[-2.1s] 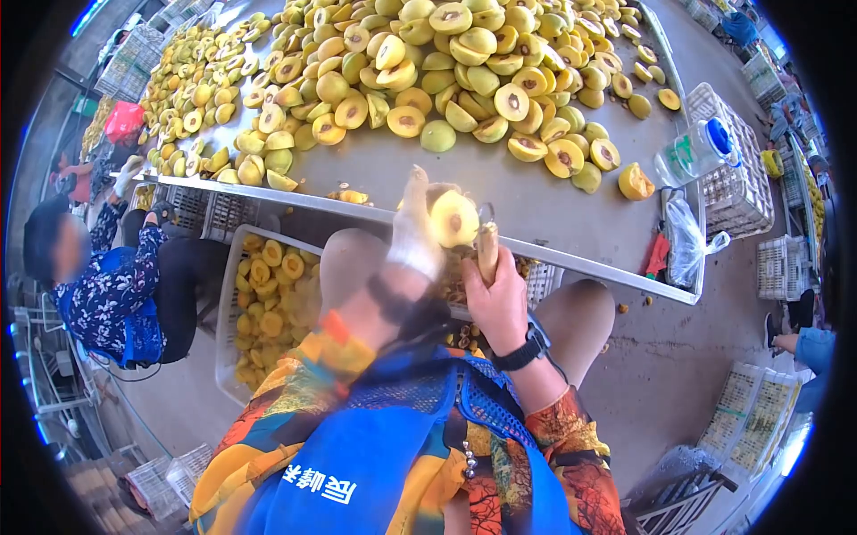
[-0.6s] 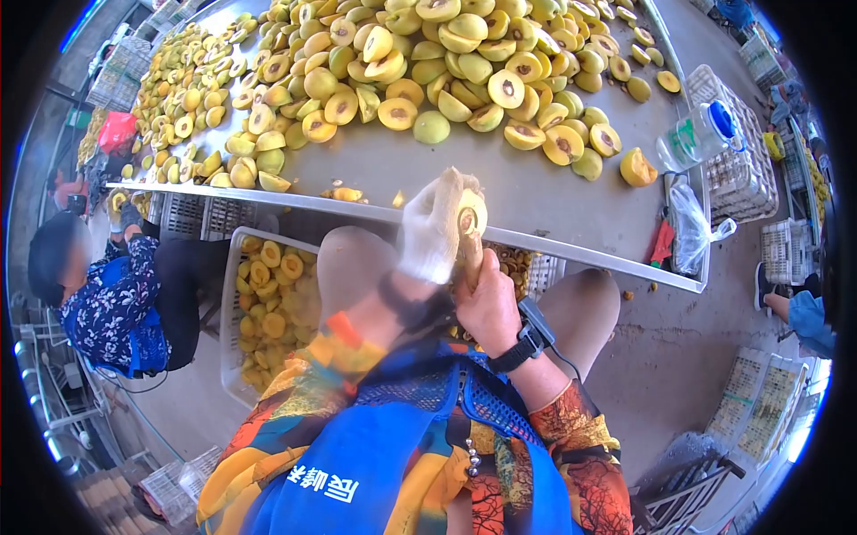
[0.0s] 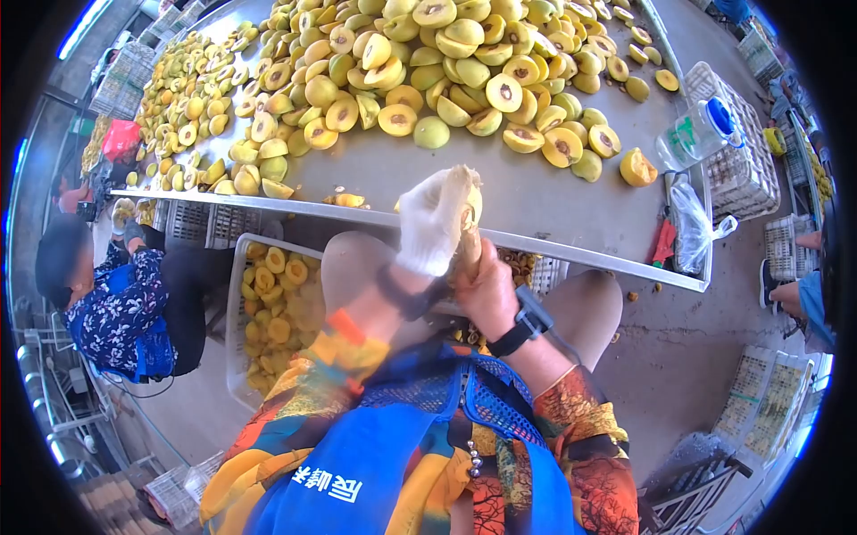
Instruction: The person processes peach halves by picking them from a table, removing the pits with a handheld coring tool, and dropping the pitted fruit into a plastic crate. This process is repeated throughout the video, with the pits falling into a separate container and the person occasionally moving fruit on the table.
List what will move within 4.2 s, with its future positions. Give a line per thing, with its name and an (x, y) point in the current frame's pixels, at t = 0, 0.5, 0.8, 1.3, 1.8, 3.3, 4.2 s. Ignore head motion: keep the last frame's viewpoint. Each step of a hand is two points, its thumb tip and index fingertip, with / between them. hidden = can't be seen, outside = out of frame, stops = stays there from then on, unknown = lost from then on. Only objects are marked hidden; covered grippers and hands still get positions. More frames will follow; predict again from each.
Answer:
wooden-handled coring tool: (469, 246) (468, 246) (508, 212) (477, 228) (467, 245) (460, 260) (455, 255)
yellow peach half: (469, 207) (453, 225) (460, 242) (449, 207) (464, 209) (464, 224) (452, 220)
left hand: (467, 174)/(475, 184) (459, 153)/(481, 211) (473, 181)/(481, 206) (410, 160)/(447, 173) (440, 178)/(464, 181) (477, 199)/(477, 213) (450, 171)/(464, 200)
right hand: (462, 266)/(464, 246) (475, 276)/(473, 259) (475, 239)/(497, 209) (456, 241)/(471, 237) (459, 269)/(472, 262) (450, 284)/(452, 274) (452, 271)/(457, 259)

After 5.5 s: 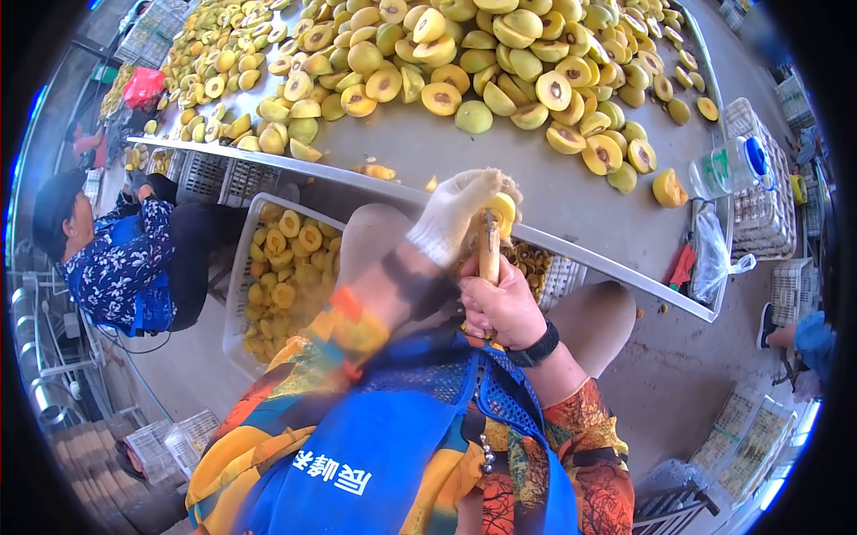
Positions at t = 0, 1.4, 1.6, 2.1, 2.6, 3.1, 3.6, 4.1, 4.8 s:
wooden-handled coring tool: (489, 246) (542, 240) (582, 239) (544, 243) (528, 239) (547, 186) (491, 224) (474, 240) (471, 237)
yellow peach half: (499, 214) (392, 178) (297, 239) hidden hidden hidden hidden hidden hidden
yellow peach half: (441, 99) (441, 99) (441, 99) (444, 95) (447, 135) (499, 186) (478, 180) (484, 204) (484, 205)
left hand: (492, 167)/(513, 196) (356, 134)/(390, 149) (284, 202)/(298, 217) (442, 98)/(436, 80) (453, 147)/(454, 123) (499, 198)/(487, 123) (458, 151)/(476, 147) (473, 160)/(489, 174) (482, 159)/(490, 177)
right hand: (464, 287)/(467, 271) (512, 250)/(521, 249) (553, 243)/(559, 242) (522, 259)/(533, 249) (508, 254)/(521, 240) (508, 190)/(511, 176) (469, 240)/(490, 240) (465, 263)/(477, 255) (453, 275)/(450, 266)

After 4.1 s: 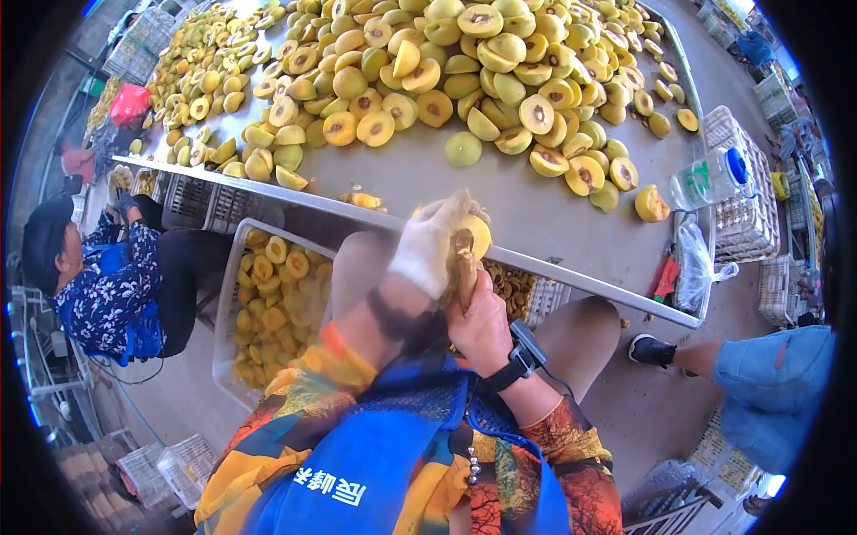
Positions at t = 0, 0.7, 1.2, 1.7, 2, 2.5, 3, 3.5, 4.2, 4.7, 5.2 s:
wooden-handled coring tool: (463, 272) (461, 270) (508, 276) (476, 266) (487, 229) (491, 204) (462, 240) (462, 250) (488, 292) (482, 274) (497, 233)
yellow peach half: (473, 237) (472, 237) (362, 227) hidden hidden hidden hidden hidden hidden hidden hidden
yellow peach half: (375, 128) (375, 128) (375, 128) (389, 141) (395, 146) (451, 193) (458, 196) (458, 206) (387, 206) hidden hidden
left hand: (462, 196)/(477, 208) (470, 195)/(478, 211) (343, 189)/(362, 198) (387, 132)/(380, 100) (419, 150)/(400, 125) (432, 169)/(454, 172) (449, 176)/(453, 175) (458, 180)/(459, 180) (371, 170)/(388, 181) (369, 129)/(346, 104) (419, 129)/(414, 107)
right hand: (456, 294)/(467, 286) (445, 307)/(442, 298) (493, 291)/(504, 276) (461, 284)/(470, 273) (460, 245)/(478, 222) (464, 212)/(473, 197) (449, 262)/(464, 254) (454, 270)/(452, 261) (485, 309)/(493, 292) (469, 293)/(475, 280) (469, 246)/(476, 235)

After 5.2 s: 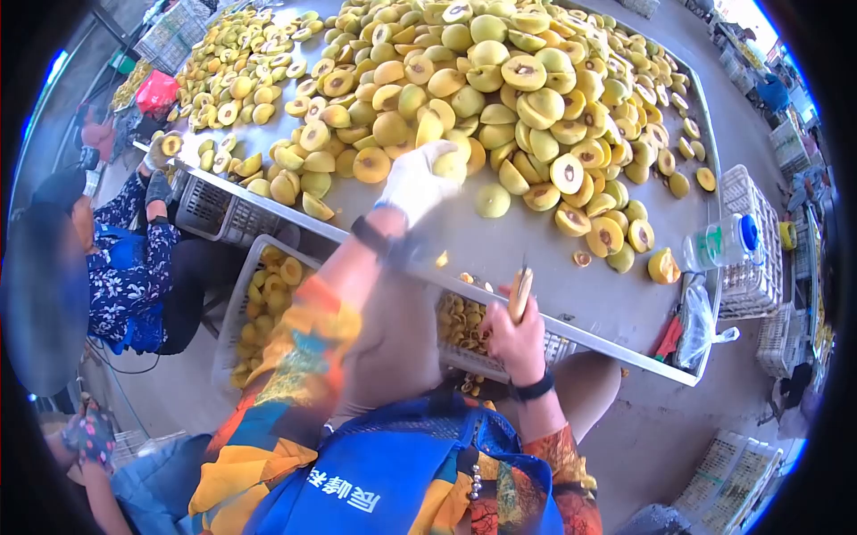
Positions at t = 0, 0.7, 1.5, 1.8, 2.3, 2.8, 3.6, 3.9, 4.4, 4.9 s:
wooden-handled coring tool: (520, 293) (511, 267) (485, 312) (488, 322) (483, 320) (483, 312) (488, 322) (487, 320) (488, 323) (500, 352)
yellow peach half: (449, 165) (463, 264) (495, 283) (498, 293) (496, 296) (495, 288) (505, 293) (506, 291) (504, 283) (379, 269)
left hand: (457, 182)/(454, 157) (442, 226)/(462, 235) (490, 255)/(491, 252) (507, 261)/(507, 263) (509, 255)/(505, 269) (496, 245)/(500, 260) (514, 251)/(515, 265) (507, 242)/(513, 264) (499, 234)/(507, 252) (350, 229)/(381, 240)
right hand: (493, 303)/(499, 292) (484, 284)/(496, 266) (476, 337)/(488, 330) (475, 343)/(482, 329) (469, 339)/(473, 332) (463, 341)/(464, 329) (466, 356)/(464, 342) (464, 353)/(462, 340) (478, 359)/(471, 349) (475, 374)/(484, 362)

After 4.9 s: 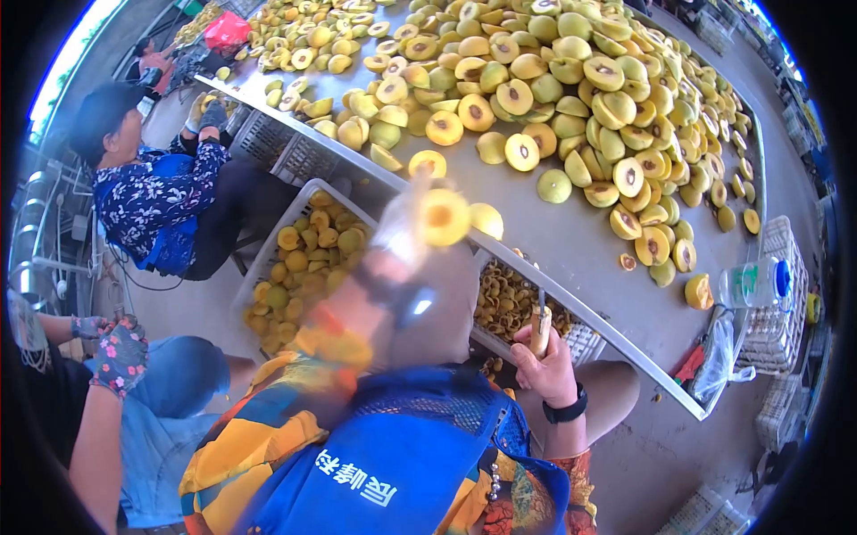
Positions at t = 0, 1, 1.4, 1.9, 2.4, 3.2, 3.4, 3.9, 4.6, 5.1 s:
wooden-handled coring tool: (540, 328) (544, 220) (556, 245) (505, 282) (498, 290) (559, 259) (534, 268) (493, 294) (534, 301) (517, 305)
yellow peach half: (427, 166) (496, 221) (514, 227) (505, 244) (513, 251) (525, 255) (506, 243) (508, 254) (470, 241) hidden
left hand: (423, 170)/(449, 190) (498, 207)/(512, 178) (498, 202)/(509, 193) (497, 188)/(521, 216) (513, 195)/(525, 225) (524, 214)/(535, 223) (497, 195)/(513, 212) (503, 214)/(515, 229) (442, 190)/(472, 214) (372, 180)/(357, 167)
right hand: (511, 344)/(522, 335) (524, 234)/(535, 215) (526, 242)/(525, 236) (491, 300)/(508, 293) (470, 321)/(470, 308) (529, 256)/(536, 254) (509, 272)/(528, 274) (478, 309)/(487, 307) (508, 311)/(512, 306) (499, 316)/(505, 309)

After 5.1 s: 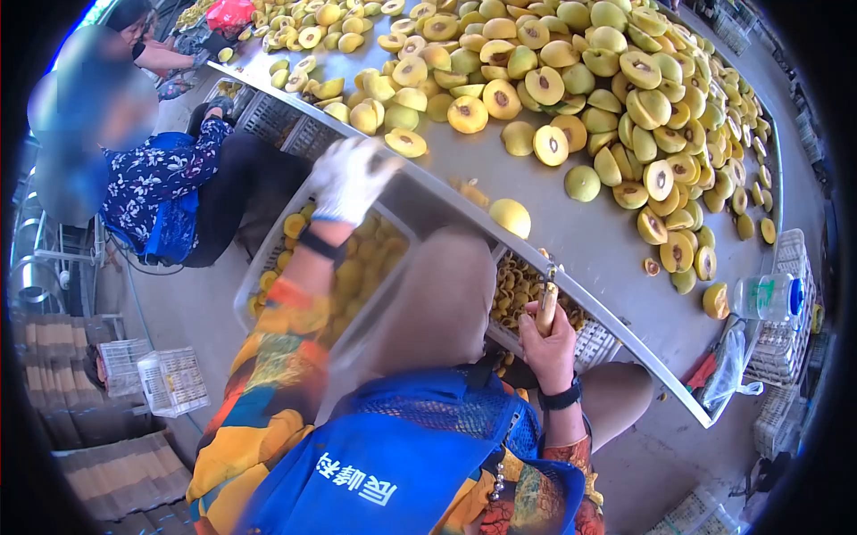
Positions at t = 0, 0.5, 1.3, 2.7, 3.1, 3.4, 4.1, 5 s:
wooden-handled coring tool: (546, 305) (574, 274) (548, 289) (544, 294) (583, 317) (541, 331) (519, 346) (549, 302)
yellow peach half: (406, 143) (496, 188) (548, 255) (562, 267) (528, 242) hidden hidden hidden
yellow peach half: (509, 218) (509, 218) (509, 218) (509, 218) (509, 218) (509, 218) (551, 233) (538, 259)
left hand: (396, 160)/(379, 145) (499, 215)/(519, 145) (538, 201)/(555, 223) (567, 229)/(567, 239) (523, 188)/(538, 216) (410, 200)/(394, 185) (548, 168)/(560, 208) (527, 200)/(548, 227)
right hand: (527, 316)/(533, 308) (551, 277)/(559, 262) (531, 305)/(549, 301) (516, 329)/(516, 315) (562, 353)/(554, 336) (532, 341)/(542, 338) (516, 358)/(526, 346) (522, 314)/(542, 309)

